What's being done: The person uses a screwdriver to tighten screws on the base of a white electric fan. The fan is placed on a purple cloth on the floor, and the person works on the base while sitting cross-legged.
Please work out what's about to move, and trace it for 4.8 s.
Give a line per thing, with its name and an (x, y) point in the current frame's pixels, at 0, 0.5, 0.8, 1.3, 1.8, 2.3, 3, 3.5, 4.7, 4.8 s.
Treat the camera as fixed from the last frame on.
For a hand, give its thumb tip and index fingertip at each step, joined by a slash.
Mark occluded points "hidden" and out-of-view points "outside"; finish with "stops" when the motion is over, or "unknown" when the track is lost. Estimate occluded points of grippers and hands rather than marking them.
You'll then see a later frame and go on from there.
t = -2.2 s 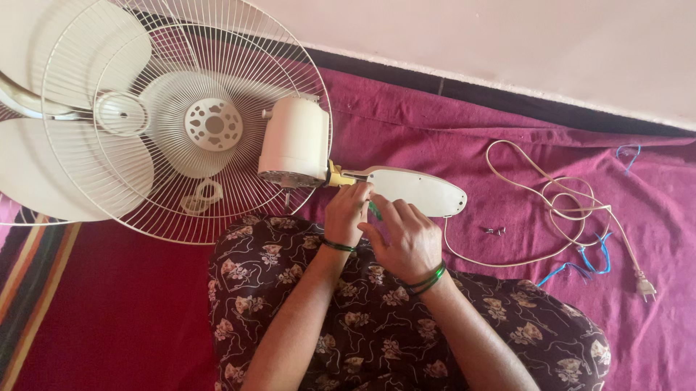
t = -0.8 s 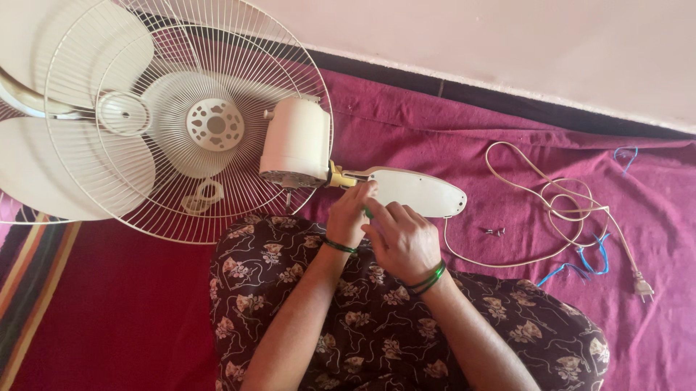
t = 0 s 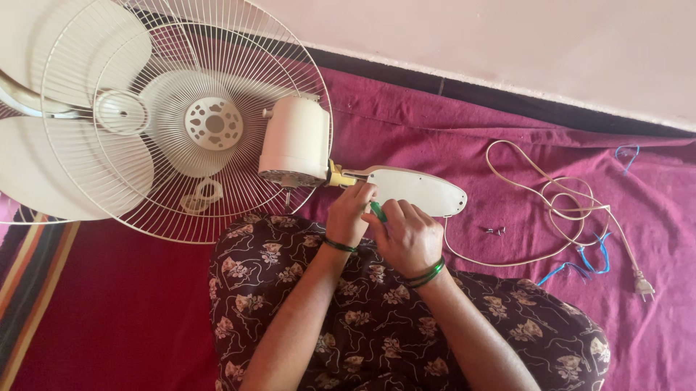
left hand: (372, 201)/(374, 191) (375, 200)/(382, 188) (371, 199)/(376, 186) (379, 202)/(381, 187) (375, 198)/(373, 181) (377, 201)/(380, 184) (374, 198)/(374, 193) (376, 202)/(378, 193) (373, 200)/(373, 178) (374, 204)/(366, 177)
right hand: (365, 212)/(387, 216) (375, 211)/(383, 205) (370, 210)/(380, 206) (371, 221)/(371, 209) (368, 217)/(376, 199) (370, 224)/(377, 200) (370, 216)/(381, 200) (367, 211)/(387, 219) (376, 211)/(388, 209) (380, 209)/(389, 211)

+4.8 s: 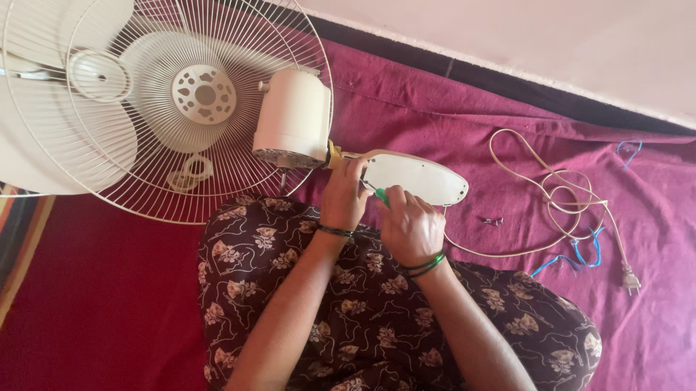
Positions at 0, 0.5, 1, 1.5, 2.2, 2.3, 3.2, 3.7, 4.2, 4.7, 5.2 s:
green-handled screwdriver: (381, 194) (380, 200) (370, 191) (397, 190) (380, 194) (378, 191) (387, 202) (376, 187) (382, 195) (376, 191) (375, 190)
white fan base with motor: (408, 177) (402, 184) (397, 184) (390, 180) (399, 180) stops
left hand: (372, 190)/(365, 161) (365, 187)/(363, 170) (369, 183)/(362, 174) (366, 182)/(366, 174) (361, 177)/(363, 163) (362, 178)/(365, 166) (363, 175)/(364, 170) (360, 181)/(365, 169) (358, 174)/(360, 161) stops
right hand: (381, 195)/(390, 198) (386, 213)/(389, 191) (374, 207)/(381, 204) (398, 178)/(391, 186) (391, 209)/(389, 190) (384, 206)/(387, 189) (391, 200)/(385, 197) (378, 200)/(386, 194) (387, 194)/(382, 195) (380, 201)/(381, 192) (379, 201)/(381, 192)

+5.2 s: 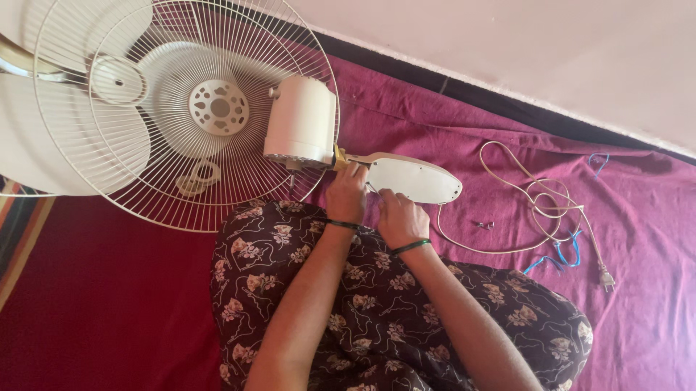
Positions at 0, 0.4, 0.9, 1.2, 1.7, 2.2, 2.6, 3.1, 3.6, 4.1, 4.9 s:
green-handled screwdriver: (378, 193) (376, 196) (379, 198) (384, 207) (521, 208) (543, 186) (547, 181) (544, 180) (513, 176) (474, 179) (461, 190)
white fan base with motor: (407, 179) (404, 178) (405, 178) (408, 178) (434, 179) (458, 180) (458, 180) (458, 180) (458, 180) (458, 181) (453, 185)
small metal screw: hidden hidden hidden hidden hidden (495, 225) (495, 224) (486, 222) (443, 191) (439, 164) (430, 169)
left hand: (361, 178)/(362, 167) (362, 177)/(364, 168) (359, 178)/(363, 169) (363, 181)/(363, 170) (397, 191)/(400, 181) (479, 221)/(493, 223) (487, 223)/(487, 225) (479, 218)/(483, 217) (443, 192)/(442, 191) (434, 161)/(438, 157) (425, 168)/(426, 167)
right hand: (382, 203)/(383, 195) (370, 207)/(379, 191) (386, 201)/(379, 197) (386, 200)/(377, 198) (520, 200)/(511, 191) (544, 187)/(535, 186) (546, 182)/(538, 180) (544, 181)/(536, 179) (510, 179)/(504, 178) (475, 180)/(470, 177) (455, 187)/(456, 182)

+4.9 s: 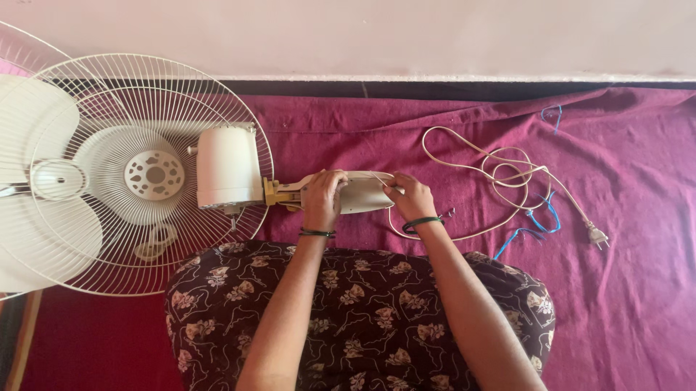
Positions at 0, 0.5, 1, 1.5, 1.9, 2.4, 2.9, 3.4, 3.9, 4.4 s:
green-handled screwdriver: (394, 188) (367, 189) (361, 187) (368, 192) (395, 175) (393, 175) (389, 177) (381, 186) (374, 191) (368, 191)
right hand: (385, 187)/(389, 182) (367, 193)/(369, 189) (370, 201)/(368, 195) (370, 195)/(370, 191) (394, 179)/(395, 169) (390, 179)/(390, 170) (387, 181)/(388, 171) (381, 189)/(377, 178) (381, 196)/(375, 186) (377, 197)/(369, 188)

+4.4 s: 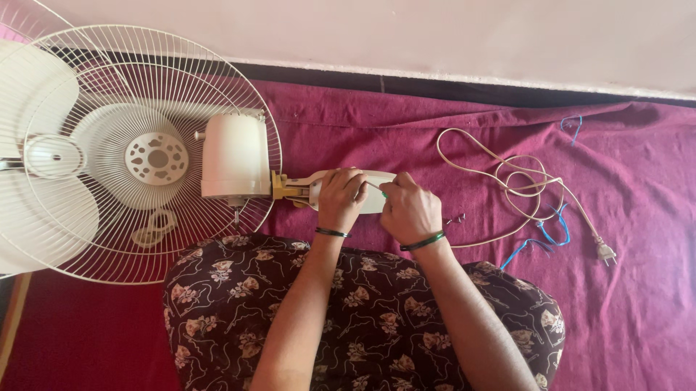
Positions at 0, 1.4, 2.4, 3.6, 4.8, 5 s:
green-handled screwdriver: (383, 192) (376, 191) (372, 189) (370, 189) (371, 196) (367, 193)
right hand: (391, 199)/(383, 189) (378, 196)/(382, 196) (373, 193)/(383, 196) (370, 196)/(378, 191) (372, 206)/(369, 177) (371, 211)/(363, 191)

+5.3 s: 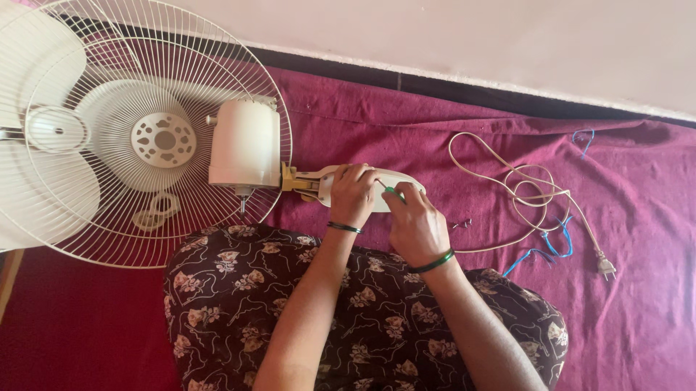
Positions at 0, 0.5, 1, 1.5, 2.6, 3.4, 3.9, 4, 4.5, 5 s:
left hand: (373, 183)/(376, 176) (374, 180)/(375, 174) (375, 183)/(375, 179) (372, 182)/(374, 173) (373, 180)/(375, 173) (373, 181)/(375, 174) (378, 183)/(376, 177) (375, 182)/(376, 176) (375, 179)/(376, 176) (376, 193)/(362, 173)
right hand: (395, 209)/(385, 193) (387, 200)/(400, 188) (382, 189)/(403, 200) (385, 211)/(382, 191) (395, 198)/(392, 189) (394, 199)/(390, 188) (391, 186)/(407, 198) (389, 185)/(404, 197) (387, 200)/(394, 191) (394, 203)/(400, 194)

